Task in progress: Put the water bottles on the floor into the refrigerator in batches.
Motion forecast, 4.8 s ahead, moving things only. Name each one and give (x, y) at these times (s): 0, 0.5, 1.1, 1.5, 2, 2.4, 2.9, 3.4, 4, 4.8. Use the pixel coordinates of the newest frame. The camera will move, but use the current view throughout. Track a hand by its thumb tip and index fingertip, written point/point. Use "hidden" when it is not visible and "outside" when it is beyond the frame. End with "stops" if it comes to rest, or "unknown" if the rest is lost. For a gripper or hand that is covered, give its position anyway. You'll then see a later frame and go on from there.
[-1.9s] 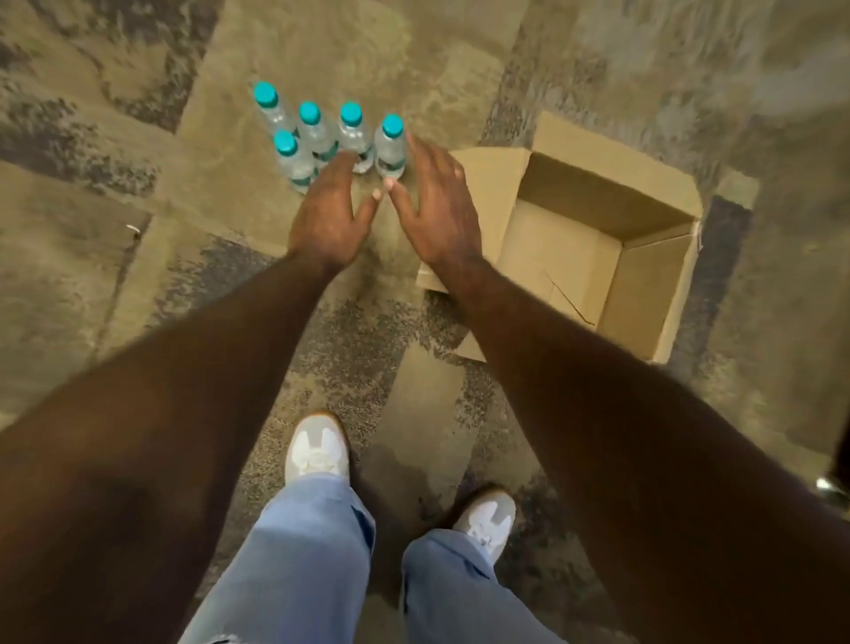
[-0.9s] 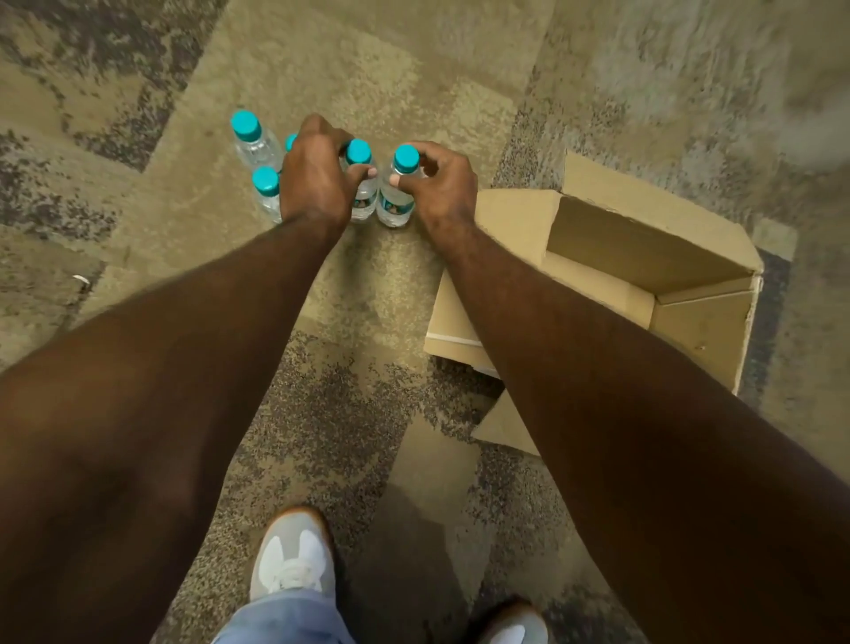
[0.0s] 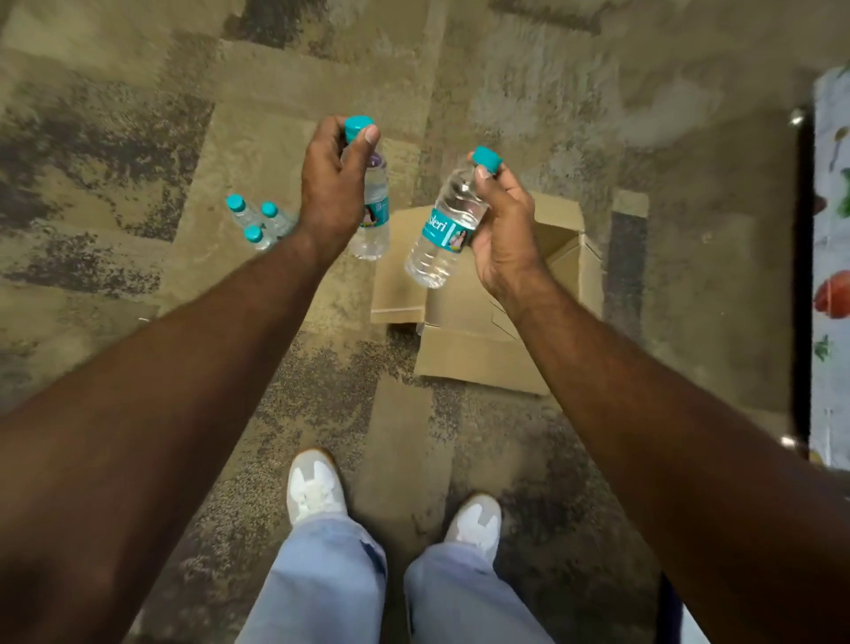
clear water bottle with teal cap: (450, 223) (620, 336) outside outside hidden hidden outside outside outside outside
clear water bottle with teal cap: (368, 193) (563, 291) outside outside outside hidden hidden outside hidden hidden
left hand: (373, 128)/(370, 141) (622, 215)/(590, 241) outside outside unknown
right hand: (466, 180)/(465, 166) (672, 286)/(633, 275) outside outside unknown

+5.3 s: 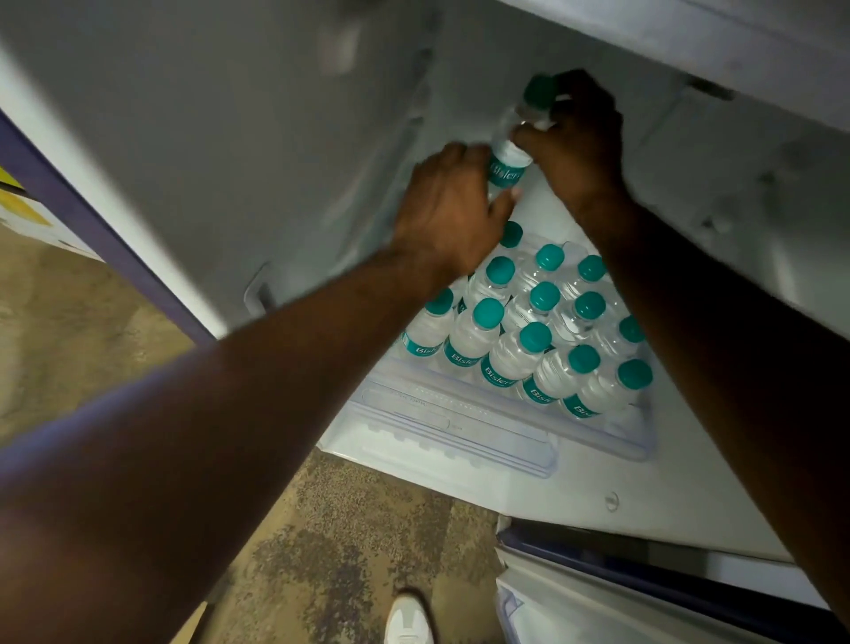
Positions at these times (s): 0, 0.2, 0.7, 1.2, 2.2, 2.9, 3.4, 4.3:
clear water bottle with teal cap: (514, 146) (487, 186) (472, 200) (472, 198) (468, 205) stops
left hand: (507, 181)/(480, 139) (501, 253)/(460, 190) (501, 272)/(463, 202) (499, 270)/(461, 201) (352, 475)/(326, 394) outside outside outside
right hand: (525, 138)/(554, 107) (480, 166)/(508, 134) (461, 199)/(472, 178) (466, 196)/(472, 171) (398, 444)/(439, 384) outside/(71, 631) outside outside

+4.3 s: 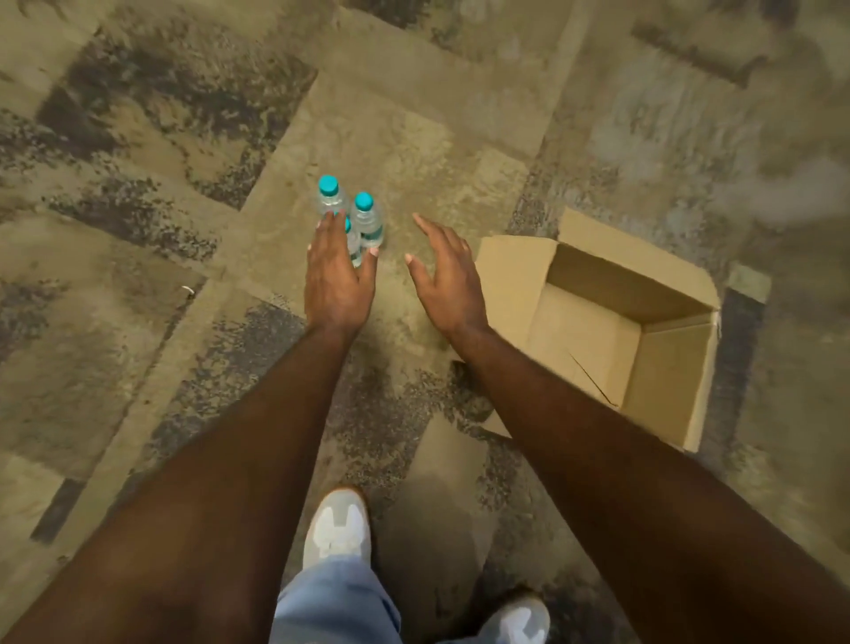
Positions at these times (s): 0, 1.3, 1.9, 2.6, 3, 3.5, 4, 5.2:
clear water bottle with teal cap: (368, 222) (466, 247) (816, 481) outside hidden hidden hidden hidden
clear water bottle with teal cap: (351, 240) (397, 237) (803, 408) outside hidden hidden hidden hidden
left hand: (369, 247)/(335, 215) (390, 193)/(381, 189) outside unknown
right hand: (411, 257)/(421, 218) (482, 230)/(494, 214) outside outside unknown

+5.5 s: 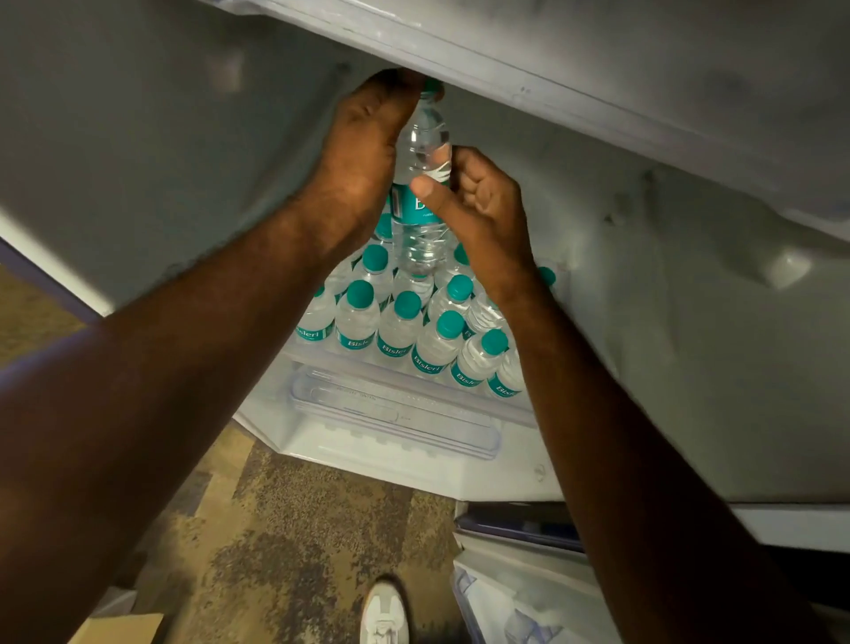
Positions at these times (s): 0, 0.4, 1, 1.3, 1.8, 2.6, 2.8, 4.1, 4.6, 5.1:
clear water bottle with teal cap: (421, 186) (490, 170) (480, 215) (466, 227) (465, 230) stops
left hand: (410, 85)/(434, 102) (426, 226)/(405, 189) (418, 274)/(397, 213) (417, 272)/(397, 213) (416, 275)/(397, 215) (313, 363)/(297, 295) (255, 471)/(244, 402) outside outside outside
right hand: (419, 182)/(425, 161) (477, 164)/(524, 131) (451, 224)/(495, 199) (443, 238)/(477, 225) (434, 204)/(463, 198) (328, 368)/(377, 307) (269, 456)/(320, 386) outside outside outside

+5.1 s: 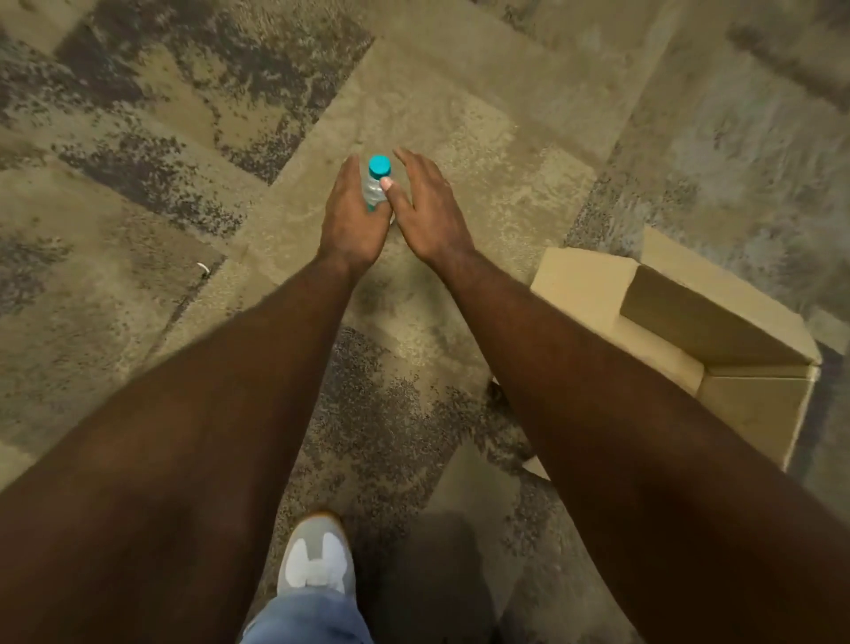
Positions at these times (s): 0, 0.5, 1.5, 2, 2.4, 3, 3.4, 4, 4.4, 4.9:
clear water bottle with teal cap: (379, 186) (383, 196) (647, 333) outside outside hidden hidden hidden hidden hidden
left hand: (384, 196)/(349, 158) (379, 225)/(375, 174) (707, 409)/(629, 338) outside unknown
right hand: (388, 179)/(400, 152) (386, 190)/(391, 171) (765, 304)/(737, 322) outside unknown

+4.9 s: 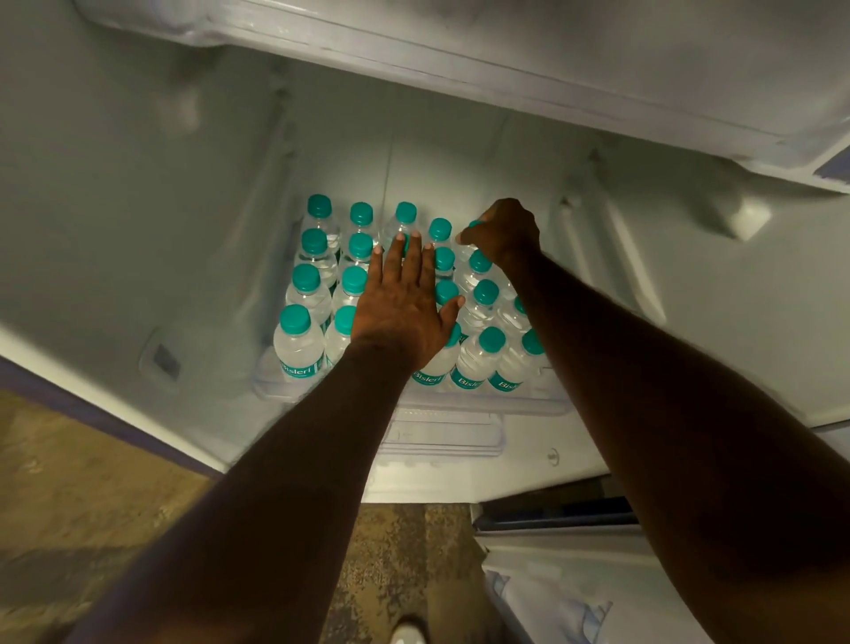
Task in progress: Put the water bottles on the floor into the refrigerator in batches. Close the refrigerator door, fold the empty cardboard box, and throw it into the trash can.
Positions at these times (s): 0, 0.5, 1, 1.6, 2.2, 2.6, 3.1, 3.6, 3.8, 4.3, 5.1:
refrigerator door with white shelves: (591, 584) (591, 584) (591, 584) (591, 584) (591, 584) (591, 584) (591, 584) (591, 584) outside outside outside
left hand: (462, 294)/(430, 239) (462, 293)/(433, 238) (443, 271)/(428, 209) (381, 298)/(363, 202) (309, 528)/(240, 260) unknown
right hand: (461, 227)/(480, 229) (472, 219)/(486, 216) (478, 224)/(495, 187) (452, 274)/(494, 205) (494, 573)/(611, 382) unknown

